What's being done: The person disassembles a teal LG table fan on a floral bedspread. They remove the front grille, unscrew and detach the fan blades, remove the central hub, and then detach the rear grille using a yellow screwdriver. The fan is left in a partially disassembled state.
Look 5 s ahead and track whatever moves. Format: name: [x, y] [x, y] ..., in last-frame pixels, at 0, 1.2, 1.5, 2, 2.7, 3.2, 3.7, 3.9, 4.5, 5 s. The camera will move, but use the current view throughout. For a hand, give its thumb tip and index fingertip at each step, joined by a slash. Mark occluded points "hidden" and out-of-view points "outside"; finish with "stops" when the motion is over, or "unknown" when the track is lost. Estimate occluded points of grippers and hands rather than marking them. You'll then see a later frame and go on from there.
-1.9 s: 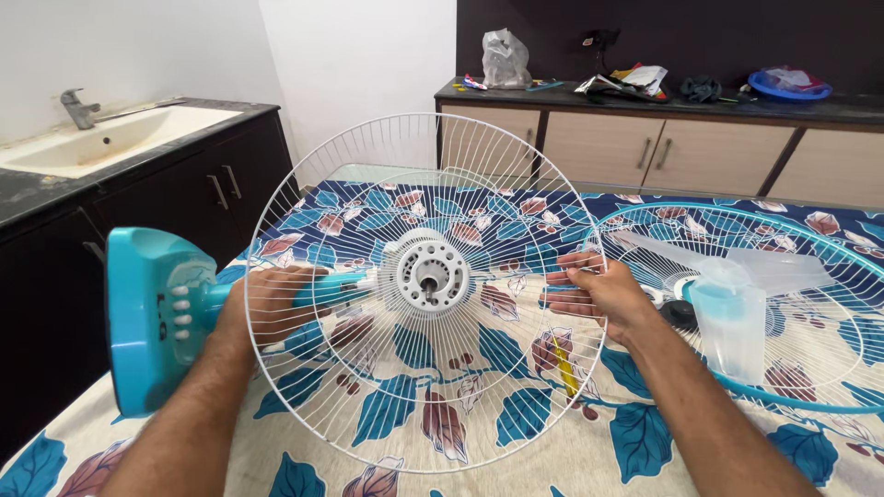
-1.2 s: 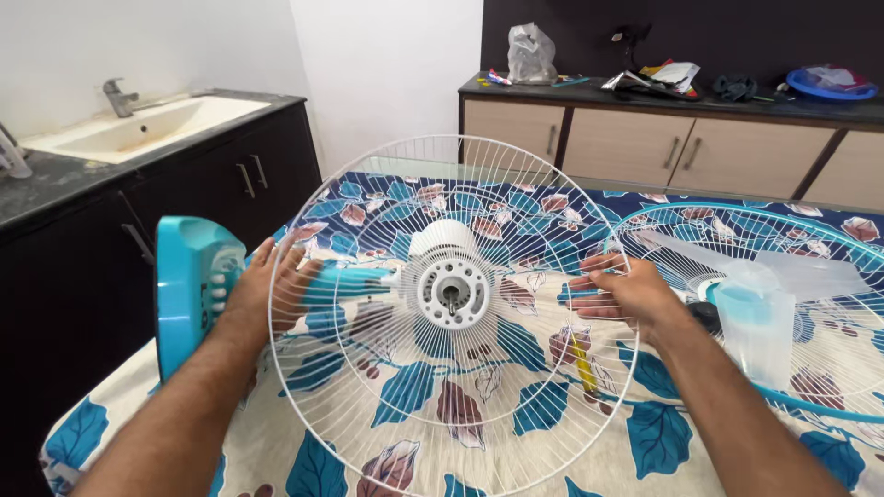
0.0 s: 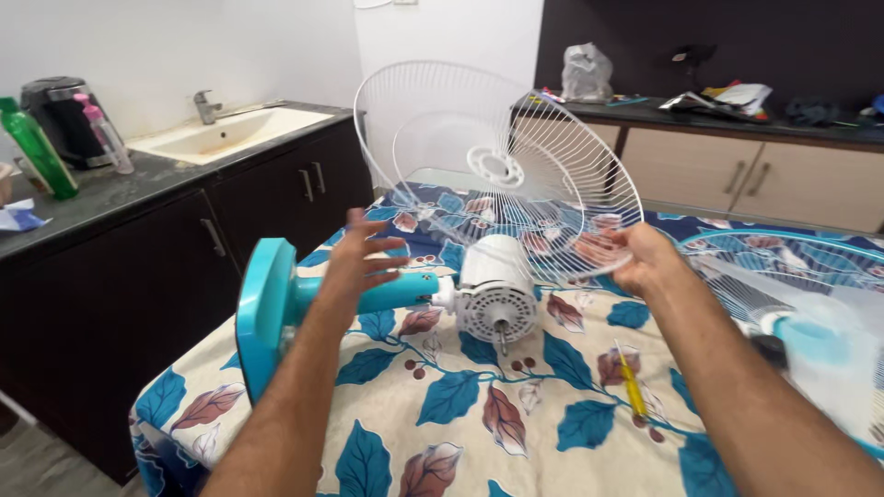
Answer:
white wire fan grille: [495, 168] [471, 213] stops
teal-rimmed fan grille: [801, 338] [801, 338] [801, 338] [854, 357] [795, 336] stops
translucent fan blade: [815, 345] [815, 345] [815, 345] [815, 345] [822, 320] [817, 228] [661, 194] [545, 207] [490, 218] [486, 202]
left hand: [362, 217]/[386, 230] [433, 295]/[455, 246] [463, 270]/[484, 239] [550, 300]/[564, 282] [558, 292]/[568, 278] [576, 269]/[583, 259] [539, 205]/[520, 204] [494, 202]/[499, 199] [414, 219]/[423, 225] [461, 214]/[461, 220]
right hand: [612, 235]/[597, 231] [535, 262]/[548, 259] [612, 301]/[643, 281] [674, 350]/[681, 345] [762, 328]/[841, 294] [795, 241]/[831, 211] [678, 187]/[658, 173] [584, 208]/[568, 195] [519, 235]/[516, 223] [507, 213]/[507, 219]

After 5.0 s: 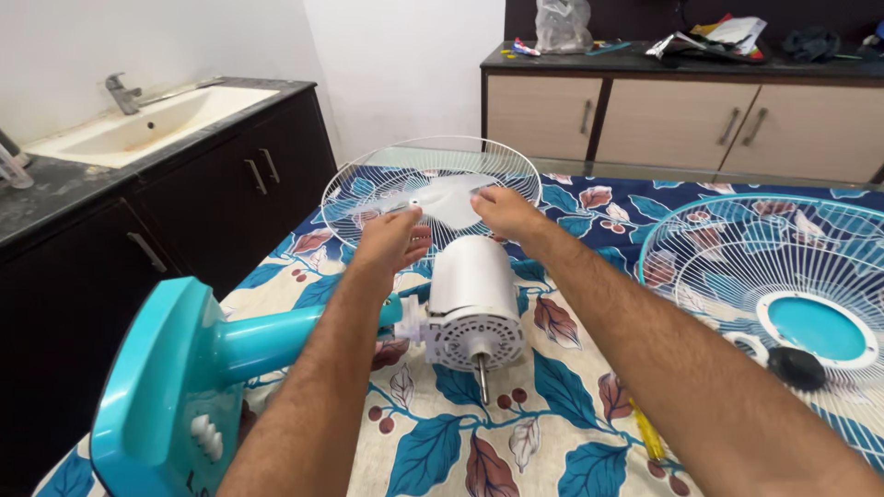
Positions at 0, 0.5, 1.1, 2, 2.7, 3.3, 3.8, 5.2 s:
teal-rimmed fan grille: [812, 324] [812, 324] [784, 288] [687, 318] [693, 325] stops
translucent fan blade: [442, 200] [423, 221] stops
white plastic ring nut: [745, 347] hidden hidden [673, 323] [463, 387] [407, 456] [407, 456] hidden
black round knob: [796, 367] [796, 367] [796, 367] [796, 367] [796, 367] [765, 337] [745, 317] hidden
left hand: [416, 213]/[419, 219] [497, 242]/[492, 235] [548, 309]/[544, 306] [510, 288]/[493, 281] [405, 292]/[408, 288] [443, 306]/[434, 287] [480, 311]/[475, 301] [529, 368]/[545, 341]
right hand: [474, 204]/[475, 211] [597, 251]/[647, 210] [629, 279]/[636, 271] [669, 358]/[659, 320] [486, 428]/[464, 389] [676, 259]/[670, 241] [745, 325]/[733, 305] [612, 429]/[611, 419]

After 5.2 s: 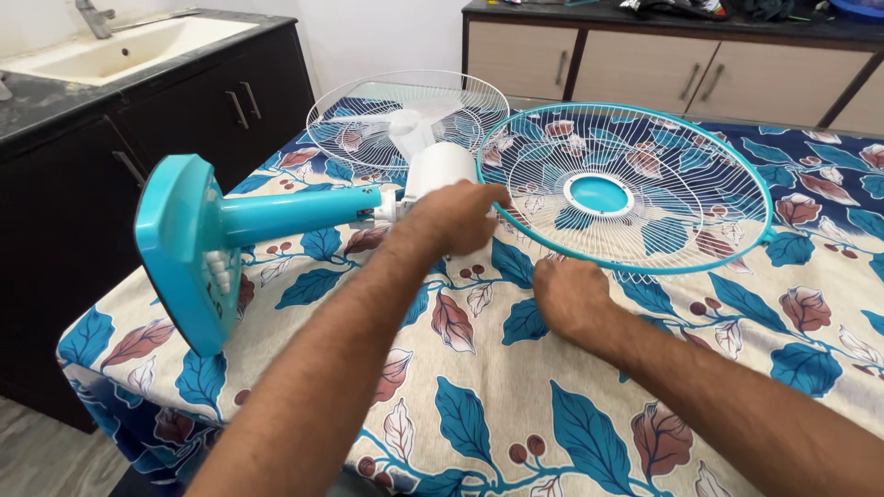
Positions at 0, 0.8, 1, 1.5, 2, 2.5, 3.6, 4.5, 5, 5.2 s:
teal-rimmed fan grille: [608, 191] [613, 190] [606, 193] [612, 213] [618, 221] stops
yellow screwdriver: hidden [587, 273] [613, 206] [659, 166] [638, 205] [628, 207] [621, 199] [611, 218] [614, 210] [618, 215]
left hand: [486, 223]/[501, 207] [529, 231]/[525, 217] [513, 236]/[512, 223] [534, 252]/[520, 224] [586, 253]/[589, 234] [566, 269]/[578, 241] [564, 250]/[577, 234] [653, 172]/[632, 178] [642, 189]/[628, 175] [666, 194]/[645, 174]
right hand: [551, 284]/[551, 281] [584, 295]/[570, 284] [639, 196]/[618, 204] [667, 159]/[659, 159] [642, 181]/[636, 186] [639, 183]/[629, 183] [623, 190]/[624, 189] [613, 207]/[612, 216] [612, 214]/[614, 216] [617, 235]/[619, 232]

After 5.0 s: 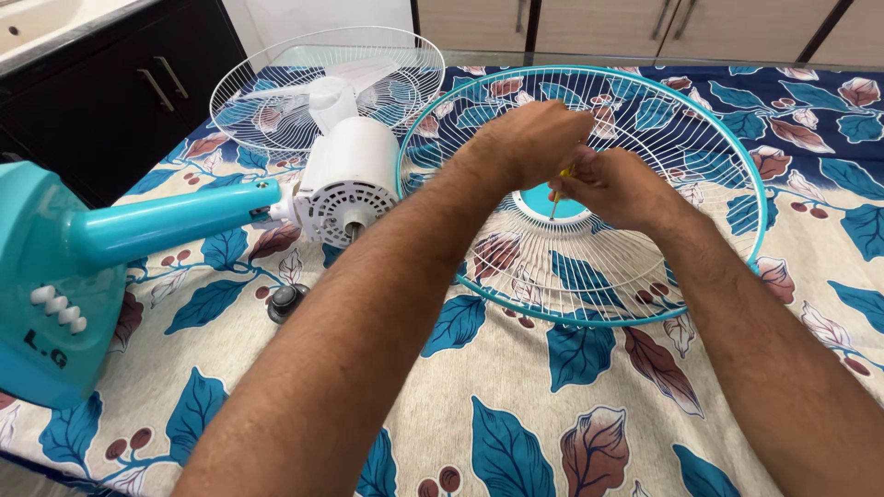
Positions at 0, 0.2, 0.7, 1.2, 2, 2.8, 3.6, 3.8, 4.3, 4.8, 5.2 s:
teal-rimmed fan grille: [566, 193] [566, 193] [566, 193] [566, 193] [566, 193] [567, 197] [384, 206] [323, 216] [326, 220] [325, 221] [247, 290]
yellow screwdriver: [561, 182] [566, 187] [554, 179] [568, 165] [558, 164] [543, 188] [438, 172] [414, 188] [386, 215] [368, 217] [330, 223]
left hand: [587, 157]/[572, 141] [614, 161]/[591, 138] [585, 146]/[561, 140] [569, 170]/[552, 147] [544, 244]/[537, 208] [543, 242]/[546, 204] [375, 271]/[389, 206] [335, 282]/[331, 234] [344, 287]/[332, 233] [342, 288]/[332, 237] [325, 240]/[322, 213]
right hand: [556, 188]/[562, 189] [565, 211]/[569, 205] [568, 206]/[564, 193] [565, 169]/[571, 169] [568, 181]/[562, 167] [555, 212]/[554, 200] [424, 214]/[424, 199] [386, 221]/[387, 205] [366, 244]/[365, 228] [351, 246]/[348, 233] [335, 267]/[339, 251]

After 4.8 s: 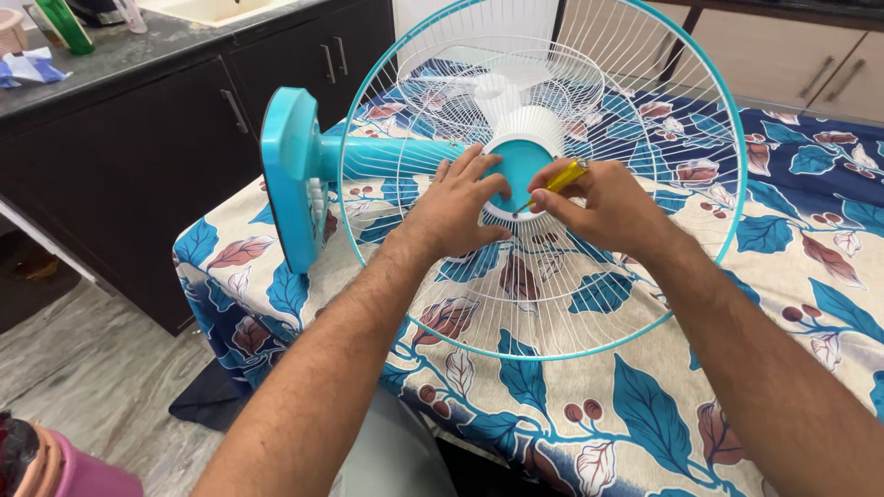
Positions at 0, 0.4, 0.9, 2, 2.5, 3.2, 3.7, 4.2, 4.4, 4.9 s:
teal-rimmed fan grille: [525, 177] [515, 195] stops
yellow screwdriver: [555, 182] [535, 177] [523, 190] hidden [509, 212] [494, 187] [501, 193] [504, 192] [502, 193] [498, 201]
left hand: [503, 241]/[505, 198] [544, 185]/[545, 164] [542, 187]/[517, 179] [531, 200]/[517, 193] [519, 192]/[517, 186] [531, 184]/[489, 191] [535, 196]/[497, 195] [528, 198]/[507, 188] [523, 198]/[502, 193] [526, 205]/[490, 201]
right hand: [536, 202]/[531, 193] [519, 217]/[518, 207] [512, 240]/[510, 217] [503, 230]/[496, 224] [499, 229]/[499, 225] [489, 219]/[496, 212] [497, 220]/[507, 223] [494, 225]/[497, 215] [498, 232]/[497, 220] [496, 234]/[504, 222]

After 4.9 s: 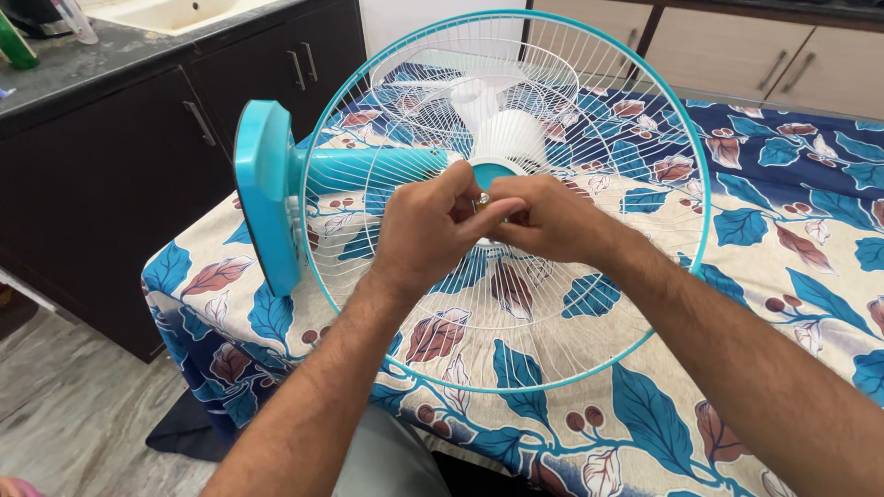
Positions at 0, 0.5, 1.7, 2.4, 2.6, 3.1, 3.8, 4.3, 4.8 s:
yellow screwdriver: [482, 203] [492, 196] [500, 195] [496, 197] [490, 200] [528, 160] [514, 188] [534, 176] [533, 192]
left hand: [512, 207]/[475, 203] [509, 204]/[491, 199] [511, 199]/[498, 183] [516, 200]/[501, 186] [517, 203]/[480, 199] [486, 233]/[476, 224] [493, 211]/[477, 211] [506, 193]/[497, 193] [505, 169]/[504, 194]
right hand: [481, 236]/[489, 223] [484, 232]/[485, 224] [484, 235]/[480, 221] [485, 234]/[483, 224] [486, 233]/[488, 221] [507, 175]/[512, 177] [496, 199]/[489, 191] [524, 181]/[504, 170] [514, 186]/[518, 187]

